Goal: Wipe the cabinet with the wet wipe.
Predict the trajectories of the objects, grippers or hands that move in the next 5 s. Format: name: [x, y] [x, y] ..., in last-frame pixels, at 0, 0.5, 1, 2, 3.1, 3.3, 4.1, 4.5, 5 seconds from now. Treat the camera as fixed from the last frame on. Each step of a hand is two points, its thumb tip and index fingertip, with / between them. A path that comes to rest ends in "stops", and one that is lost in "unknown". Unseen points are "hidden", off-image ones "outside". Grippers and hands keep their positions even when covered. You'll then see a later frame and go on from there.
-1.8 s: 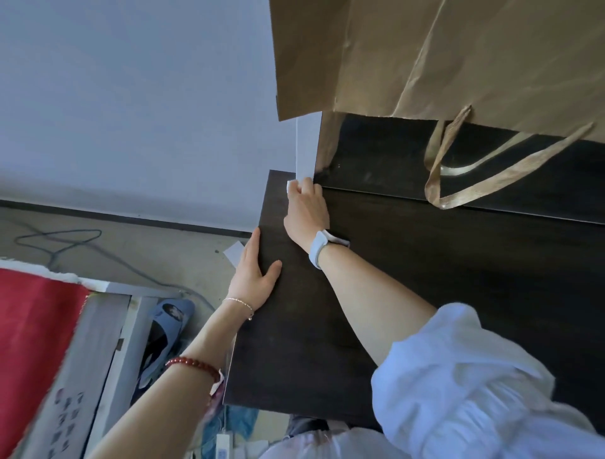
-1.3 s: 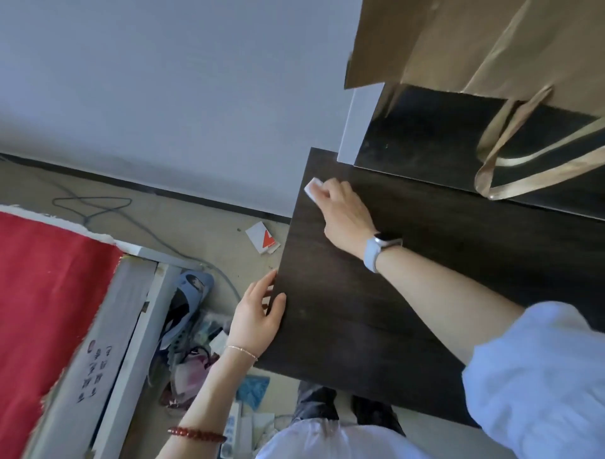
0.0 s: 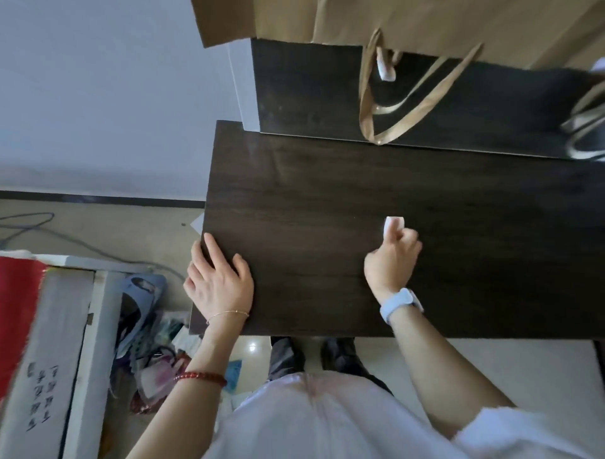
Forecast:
white wet wipe: [393, 225] [328, 163] [243, 220] [583, 317] [483, 285] [447, 272] outside outside outside
left hand: [238, 256]/[210, 240] [233, 256]/[205, 232] [202, 253]/[193, 236] [443, 324]/[429, 294] [397, 319]/[374, 294] [395, 316]/[373, 289] [538, 329]/[524, 309] [551, 306]/[538, 280] [550, 282]/[537, 245]
right hand: [386, 258]/[389, 225] [333, 187]/[328, 160] [276, 240]/[242, 219] [573, 347]/[578, 316] [497, 321]/[479, 286] [466, 301]/[441, 274] outside outside outside/[602, 206]

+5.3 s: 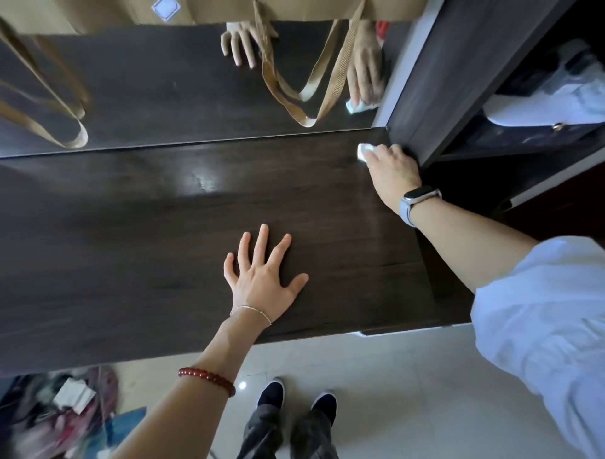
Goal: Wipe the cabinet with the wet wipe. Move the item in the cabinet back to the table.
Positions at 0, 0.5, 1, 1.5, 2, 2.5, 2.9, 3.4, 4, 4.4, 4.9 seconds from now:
white wet wipe: [365, 151] [375, 287] [412, 263] [308, 308] [244, 276] [369, 413] outside outside outside outside outside
left hand: [304, 270]/[287, 230] [305, 270]/[287, 232] [305, 271]/[287, 234] [258, 319]/[253, 285] [147, 368]/[148, 337] [295, 446]/[298, 415] outside unknown
right hand: [389, 160]/[378, 157] [416, 319]/[383, 292] [433, 295]/[417, 263] [311, 365]/[294, 329] [220, 324]/[201, 294] outside outside unknown

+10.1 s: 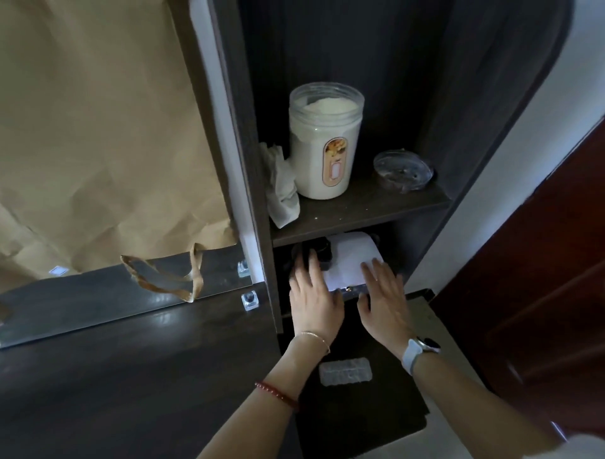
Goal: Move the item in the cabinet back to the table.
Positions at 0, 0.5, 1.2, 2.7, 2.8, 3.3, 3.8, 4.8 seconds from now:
black bottle with round cap: [317, 254] [316, 253] [338, 296] outside outside outside outside outside
white-lidded storage box: [342, 264] [346, 262] [373, 290] outside outside [42, 439] [33, 442] [33, 442]
left hand: [338, 290]/[313, 251] [334, 258]/[300, 250] [352, 307]/[324, 283] outside outside outside outside outside
right hand: [363, 296]/[363, 269] [375, 277]/[383, 259] [400, 296]/[402, 294] outside outside/[68, 450] [88, 445]/[109, 424] outside/[28, 402] outside/[35, 410]

